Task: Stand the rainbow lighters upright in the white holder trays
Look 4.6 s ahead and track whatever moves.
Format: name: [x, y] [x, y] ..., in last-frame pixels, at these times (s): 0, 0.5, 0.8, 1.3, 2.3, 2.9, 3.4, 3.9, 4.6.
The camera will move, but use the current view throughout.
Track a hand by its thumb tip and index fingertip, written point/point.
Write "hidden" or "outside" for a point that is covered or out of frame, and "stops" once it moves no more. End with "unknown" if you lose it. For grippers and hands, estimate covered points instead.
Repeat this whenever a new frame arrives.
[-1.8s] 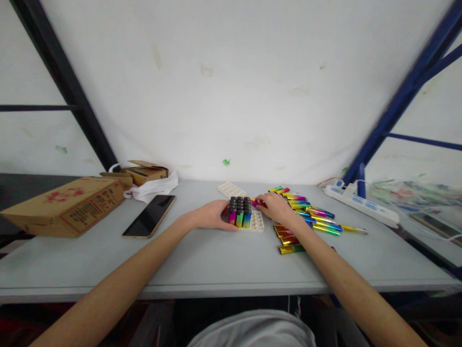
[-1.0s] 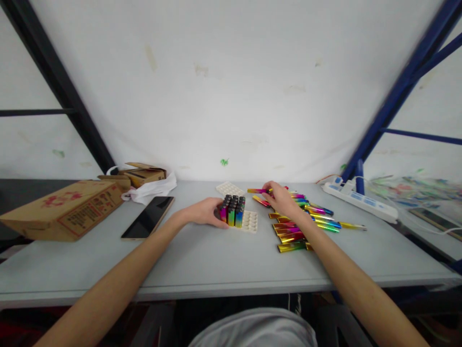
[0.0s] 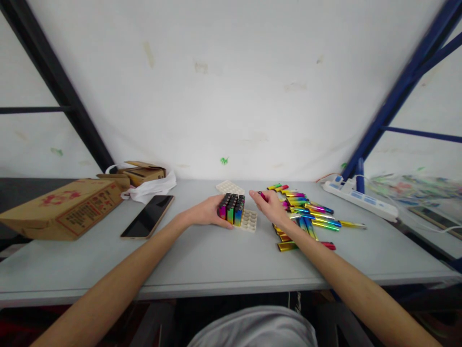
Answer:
magenta-gold lighter: [263, 197] [260, 197] [259, 198] [253, 201] [248, 204] stops
red-gold lighter: hidden hidden hidden hidden [262, 199] [265, 190] [264, 193] [260, 198] [254, 207]
right hand: [249, 190]/[263, 205] [249, 197]/[257, 207] [249, 196]/[257, 207] [249, 197]/[257, 207] [263, 201]/[265, 199] [263, 184]/[264, 190] [263, 179]/[264, 198] unknown

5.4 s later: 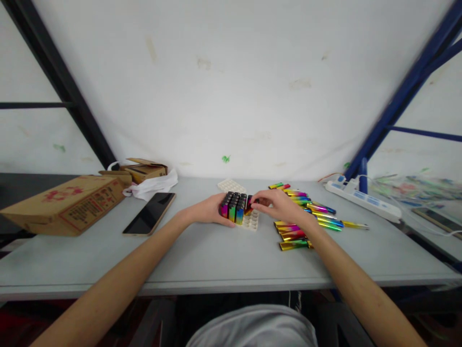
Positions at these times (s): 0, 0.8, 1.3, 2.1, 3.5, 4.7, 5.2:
green-gold lighter: hidden hidden hidden [275, 187] hidden [249, 210] [249, 210]
right hand: [254, 206]/[250, 206] [251, 203]/[246, 192] [280, 190]/[273, 184] [276, 189]/[274, 186] unknown

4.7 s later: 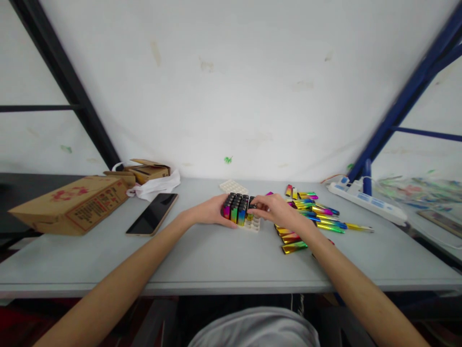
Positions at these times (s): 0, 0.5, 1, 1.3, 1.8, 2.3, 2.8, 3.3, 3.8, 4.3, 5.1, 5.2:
purple-gold lighter: [269, 194] [269, 194] [267, 200] [268, 188] [268, 188] [266, 192] [266, 196] [257, 209] [251, 213] stops
red-gold lighter: [289, 190] [289, 190] [289, 190] [289, 190] [289, 190] [289, 190] [289, 190] [289, 190] [289, 190] [289, 190] [278, 193] [276, 196]
right hand: [248, 212]/[252, 212] [276, 197]/[274, 195] [269, 201]/[266, 200] [267, 190]/[266, 188] [269, 182]/[261, 189] [265, 181]/[263, 197] [263, 187]/[267, 203] [255, 202]/[255, 205] [249, 212]/[253, 211] [248, 216]/[249, 208] [277, 197]/[277, 198] [274, 198]/[273, 198]

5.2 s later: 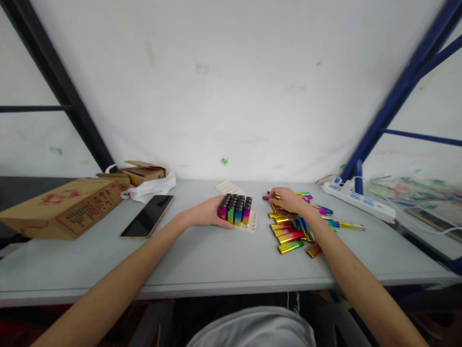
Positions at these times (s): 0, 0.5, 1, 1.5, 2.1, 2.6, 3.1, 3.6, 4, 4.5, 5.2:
red-gold lighter: [271, 197] [270, 190] [265, 188] [262, 198] [252, 213] [246, 217] stops
silver-gold lighter: hidden hidden hidden [279, 195] [279, 195] [279, 195] [279, 195] [275, 196] [274, 195] [261, 189] [262, 194]
right hand: [270, 199]/[269, 198] [267, 193]/[266, 193] [258, 188]/[258, 196] [253, 199]/[262, 206] [249, 205]/[251, 209] [244, 219]/[251, 213] [244, 218]/[255, 218] [278, 196]/[272, 195] [273, 196]/[270, 196] [259, 191]/[259, 196] [257, 196]/[266, 204]

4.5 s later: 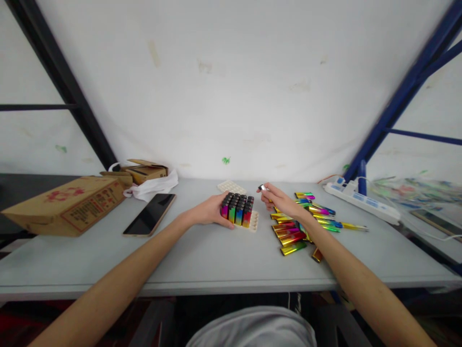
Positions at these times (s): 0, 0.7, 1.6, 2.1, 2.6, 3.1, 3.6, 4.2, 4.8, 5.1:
silver-gold lighter: [263, 189] [264, 193] [256, 207] [256, 207] [256, 207] [256, 207] [256, 207] [256, 207] hidden hidden
gold lighter: hidden hidden hidden hidden [276, 189] [276, 187] [270, 189] [265, 194] [255, 209] [255, 209]
right hand: [261, 191]/[261, 196] [258, 195]/[268, 203] [255, 206]/[261, 212] [281, 199]/[277, 197] [276, 192]/[276, 193] [273, 178]/[270, 187] [262, 187]/[272, 200] [262, 188]/[260, 194] [255, 206]/[255, 200] [254, 209]/[251, 197]

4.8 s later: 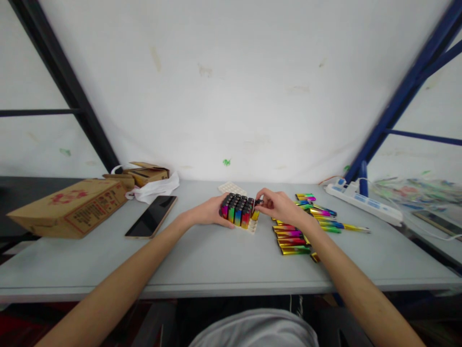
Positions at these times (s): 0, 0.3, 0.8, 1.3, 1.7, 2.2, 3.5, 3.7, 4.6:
red-gold lighter: hidden hidden [285, 222] [281, 226] [271, 205] [271, 199] [273, 193] [267, 202] [256, 214]
right hand: [256, 208]/[256, 201] [255, 211]/[252, 199] [285, 212]/[286, 212] [289, 229]/[286, 226] [278, 212]/[278, 210] [269, 191]/[267, 195] [272, 180]/[265, 197] [262, 195]/[262, 199] [254, 213]/[259, 207]

